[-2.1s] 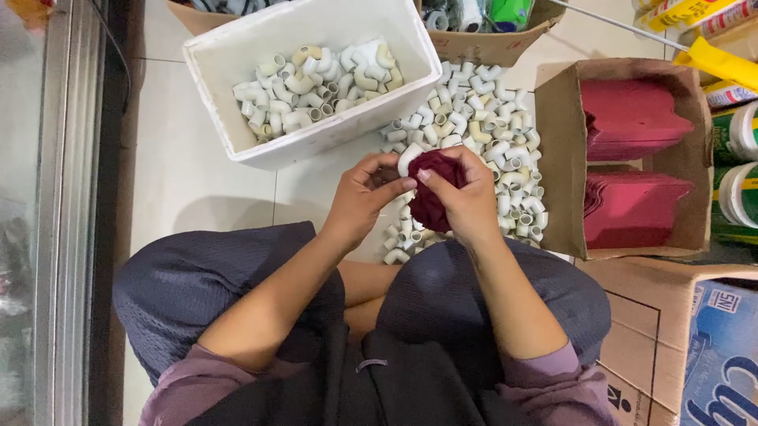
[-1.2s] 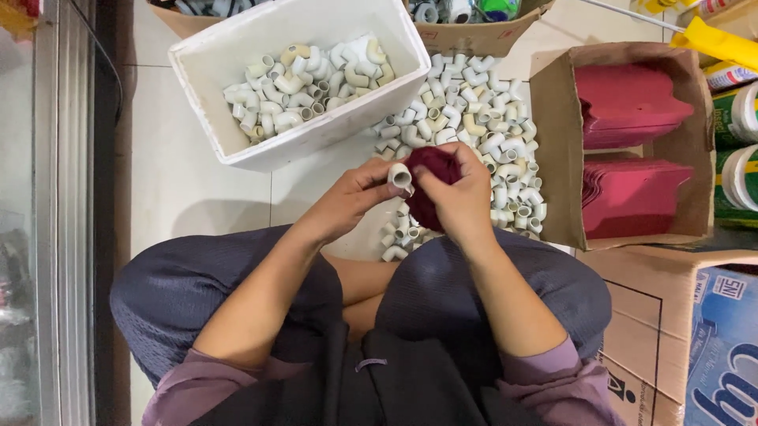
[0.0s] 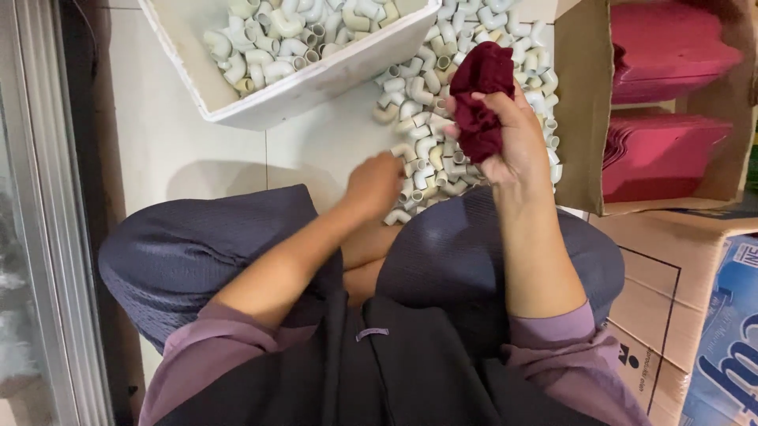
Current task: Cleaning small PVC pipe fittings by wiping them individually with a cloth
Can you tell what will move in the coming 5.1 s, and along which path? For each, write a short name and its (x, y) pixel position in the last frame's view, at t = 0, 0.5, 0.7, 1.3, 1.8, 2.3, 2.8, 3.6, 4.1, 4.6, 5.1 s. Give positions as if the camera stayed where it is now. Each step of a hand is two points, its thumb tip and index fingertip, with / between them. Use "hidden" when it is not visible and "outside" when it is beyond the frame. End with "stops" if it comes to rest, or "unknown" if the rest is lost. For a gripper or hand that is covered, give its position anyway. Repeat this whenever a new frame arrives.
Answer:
maroon cloth: (480, 99) (471, 104) (423, 112) (414, 144) (417, 150) (398, 131) (447, 113) (418, 135) (416, 112) (400, 109) (473, 100)
cream PVC elbow fitting: hidden (391, 157) (384, 109) (389, 116) (403, 101) (392, 104) (388, 126) (265, 15) hidden hidden hidden
left hand: (393, 180)/(395, 185) (389, 167)/(389, 154) (384, 115)/(373, 99) (402, 121)/(396, 102) (393, 106)/(388, 93) (392, 112)/(394, 111) (390, 108)/(397, 118) (267, 27)/(250, 4) (382, 93)/(386, 102) (376, 96)/(382, 94) (396, 145)/(394, 148)
right hand: (475, 99)/(484, 70) (466, 82)/(469, 76) (431, 87)/(432, 68) (415, 103)/(398, 111) (392, 147)/(398, 128) (397, 136)/(399, 111) (431, 104)/(459, 82) (446, 105)/(410, 94) (426, 117)/(438, 71) (387, 134)/(394, 79) (489, 63)/(464, 66)

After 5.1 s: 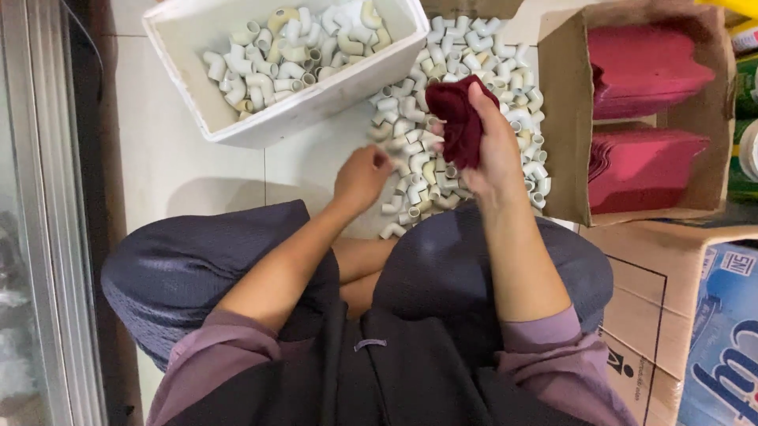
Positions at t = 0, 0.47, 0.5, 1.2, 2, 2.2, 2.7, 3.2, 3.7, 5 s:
maroon cloth: (458, 120) (455, 108) (455, 109) (388, 125) (423, 122) (400, 135) (393, 141) (401, 130) (409, 140) (402, 142)
white PVC elbow fitting: (392, 205) (396, 202) (394, 200) (375, 171) (337, 112) (349, 120) (304, 111) (372, 160) (350, 117) (371, 119)
left hand: (389, 162)/(387, 165) (385, 211)/(383, 203) (385, 211)/(382, 203) (383, 133)/(398, 130) (317, 113)/(343, 129) (383, 128)/(363, 120) (339, 107)/(332, 106) (409, 153)/(393, 142) (391, 141)/(368, 125) (370, 123)/(372, 121)
right hand: (471, 87)/(450, 89) (434, 118)/(458, 78) (433, 122)/(457, 80) (389, 143)/(377, 110) (401, 138)/(440, 78) (388, 162)/(416, 111) (449, 97)/(421, 102) (396, 143)/(410, 105) (420, 128)/(418, 99) (381, 154)/(391, 133)

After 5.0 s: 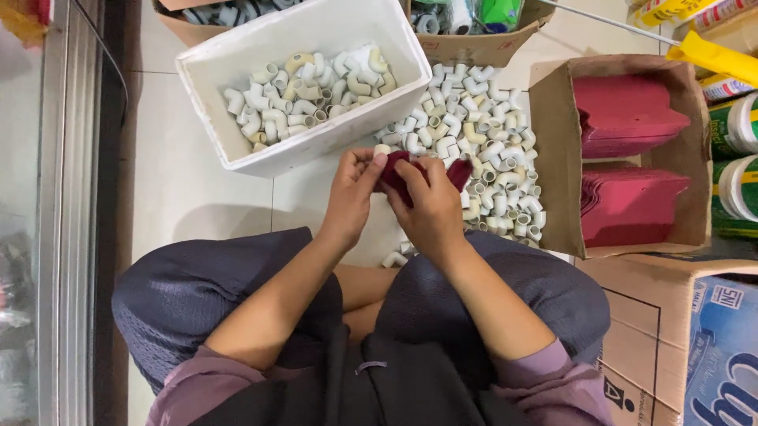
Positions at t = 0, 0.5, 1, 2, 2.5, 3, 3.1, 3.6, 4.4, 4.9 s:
maroon cloth: (409, 174) (406, 201) (426, 179) (408, 184) (491, 167) (458, 172) (453, 165) (397, 202) (387, 203) (399, 201)
white PVC elbow fitting: (381, 153) (395, 159) (398, 167) hidden hidden hidden hidden hidden hidden hidden
white PVC elbow fitting: (394, 259) (394, 259) (394, 259) (394, 259) (394, 259) (391, 245) (386, 212) (393, 184) (384, 160) (389, 161)
left hand: (380, 156)/(381, 154) (395, 163)/(392, 149) (395, 166)/(402, 161) (405, 187)/(398, 171) (411, 219)/(402, 218) (391, 251)/(379, 243) (388, 217)/(374, 224) (401, 186)/(396, 178) (391, 173)/(378, 153) (398, 175)/(389, 161)
right hand: (388, 184)/(399, 165) (397, 174)/(408, 174) (402, 175)/(421, 155) (428, 168)/(409, 151) (510, 136)/(483, 137) (452, 153)/(461, 140) (428, 170)/(464, 126) (413, 164)/(401, 145) (381, 190)/(392, 161) (401, 181)/(404, 157)

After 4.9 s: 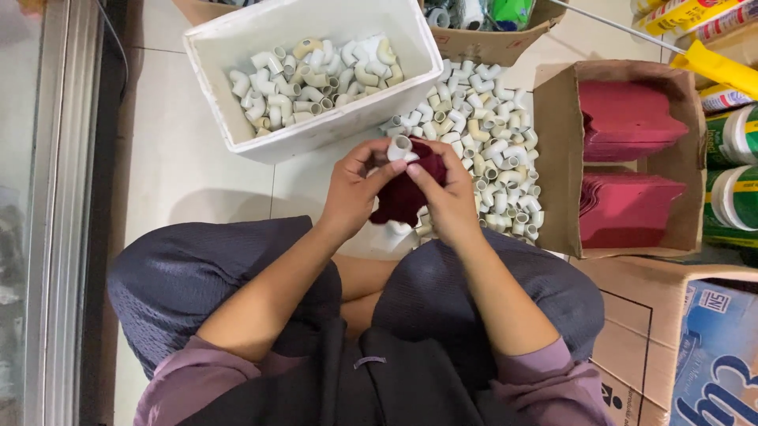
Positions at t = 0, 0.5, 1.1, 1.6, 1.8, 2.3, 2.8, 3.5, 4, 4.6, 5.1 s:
maroon cloth: (407, 189) (435, 168) (435, 177) (429, 167) (426, 170) (422, 168) (500, 140) (447, 167) (409, 165) (433, 182) (439, 182)
white PVC elbow fitting: hidden hidden hidden hidden hidden hidden hidden (394, 192) (398, 171) (403, 158) (413, 164)
left hand: (408, 163)/(400, 149) (402, 166)/(403, 150) (392, 150)/(397, 137) (421, 183)/(400, 132) (408, 178)/(403, 152) (401, 168)/(407, 159) (408, 203)/(407, 192) (391, 205)/(383, 194) (411, 174)/(402, 161) (409, 165)/(402, 142) (416, 178)/(412, 154)
right hand: (411, 169)/(415, 146) (414, 163)/(433, 153) (426, 154)/(418, 161) (410, 163)/(435, 132) (429, 148)/(430, 134) (399, 162)/(427, 154) (520, 115)/(507, 123) (432, 161)/(442, 147) (415, 155)/(409, 145) (405, 184)/(419, 154) (425, 164)/(429, 155)

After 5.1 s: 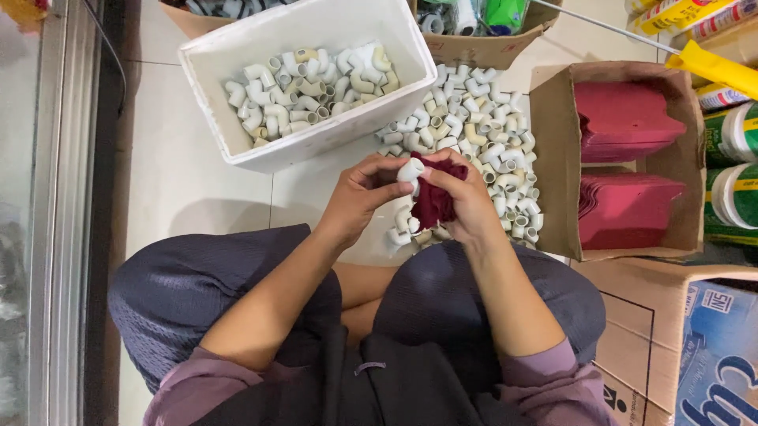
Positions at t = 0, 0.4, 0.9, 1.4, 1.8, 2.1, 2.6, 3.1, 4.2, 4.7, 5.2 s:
maroon cloth: (436, 191) (415, 188) (421, 192) (425, 192) (423, 169) (420, 165) (403, 180) (485, 152) (401, 173) (418, 189) (434, 183)
white PVC elbow fitting: hidden hidden hidden hidden hidden hidden hidden hidden hidden (393, 162) (380, 142)
left hand: (413, 187)/(408, 162) (391, 163)/(398, 154) (395, 170)/(387, 138) (339, 109)/(340, 103) (420, 175)/(407, 159) (396, 158)/(396, 140) (375, 156)/(390, 139) (400, 189)/(392, 188) (388, 159)/(385, 144) (399, 172)/(391, 155) (375, 143)/(378, 135)
right hand: (422, 173)/(425, 163) (397, 178)/(406, 144) (400, 179)/(412, 166) (424, 177)/(415, 155) (425, 167)/(448, 148) (456, 143)/(457, 138) (404, 180)/(403, 142) (475, 149)/(484, 128) (383, 191)/(390, 155) (409, 177)/(403, 157) (431, 167)/(429, 151)

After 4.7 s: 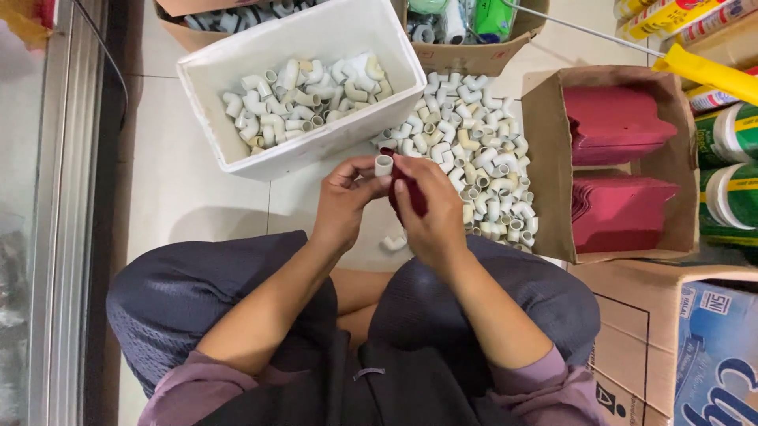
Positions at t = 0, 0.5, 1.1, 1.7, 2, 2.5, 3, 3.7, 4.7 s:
maroon cloth: (406, 192) (422, 186) (411, 179) (399, 177) (410, 190) (426, 210) (453, 169) (444, 167) (437, 194)
white PVC elbow fitting: (383, 167) (370, 147) (391, 158) (386, 173) (384, 181) (396, 185) (312, 132) hidden hidden
white PVC elbow fitting: (394, 244) (394, 244) (394, 244) (394, 244) (394, 244) (394, 244) (394, 244) (405, 170) (406, 171)
left hand: (390, 176)/(382, 160) (365, 148)/(368, 140) (388, 165)/(385, 153) (380, 166)/(402, 174) (382, 167)/(390, 174) (400, 186)/(395, 175) (320, 120)/(315, 116) (399, 183)/(402, 178) (409, 178)/(411, 165)
right hand: (397, 180)/(392, 161) (419, 170)/(416, 155) (393, 181)/(406, 152) (386, 187)/(384, 160) (397, 190)/(395, 162) (405, 179)/(403, 176) (455, 146)/(450, 134) (437, 145)/(442, 138) (423, 172)/(418, 154)

